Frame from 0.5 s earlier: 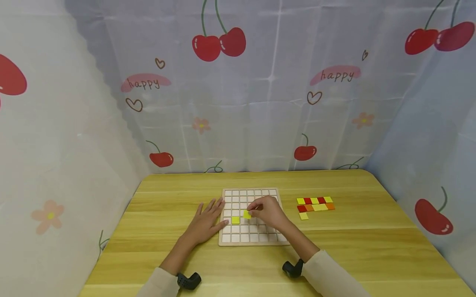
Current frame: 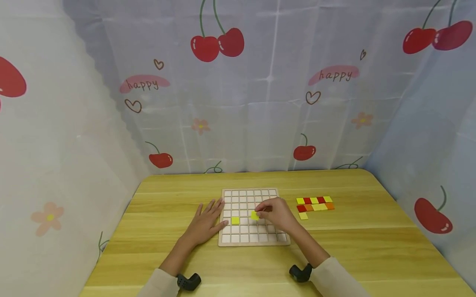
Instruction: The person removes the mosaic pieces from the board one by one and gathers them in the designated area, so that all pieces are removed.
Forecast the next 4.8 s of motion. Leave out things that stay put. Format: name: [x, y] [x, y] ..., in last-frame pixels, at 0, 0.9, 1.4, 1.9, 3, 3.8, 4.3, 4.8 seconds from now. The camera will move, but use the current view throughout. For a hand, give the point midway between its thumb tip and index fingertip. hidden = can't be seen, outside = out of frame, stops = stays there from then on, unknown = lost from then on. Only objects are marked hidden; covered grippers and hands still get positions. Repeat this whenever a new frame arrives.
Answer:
yellow square mosaic tile: [255, 215] [268, 214] [277, 211] [287, 208] [305, 209] [313, 213] stops
right hand: [258, 214] [272, 211] [281, 207] [290, 204] [309, 205] [316, 209] stops

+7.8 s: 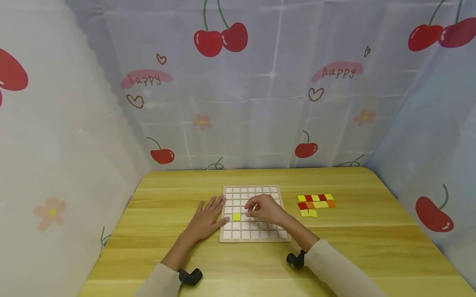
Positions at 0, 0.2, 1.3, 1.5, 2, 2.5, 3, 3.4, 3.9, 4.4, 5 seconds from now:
yellow square mosaic tile: [237, 217] [237, 217] [237, 217] [236, 218] [244, 216] [258, 217] [270, 217] [278, 214] [287, 213] [299, 210] [308, 210]
right hand: [248, 213] [243, 213] [240, 215] [240, 215] [247, 214] [261, 215] [274, 215] [283, 212] [292, 210] [304, 208] [313, 206]

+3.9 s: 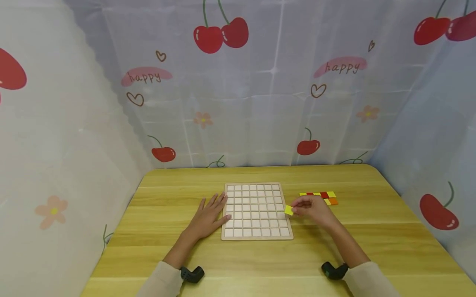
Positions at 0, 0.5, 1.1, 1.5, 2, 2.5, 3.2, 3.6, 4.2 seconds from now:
yellow square mosaic tile: [289, 210] [301, 208] [310, 207] [315, 208] [320, 207] [323, 208] [325, 211] [324, 211] hidden
right hand: [294, 208] [306, 206] [315, 203] [319, 204] [325, 203] [326, 204] [329, 208] [329, 208] unknown

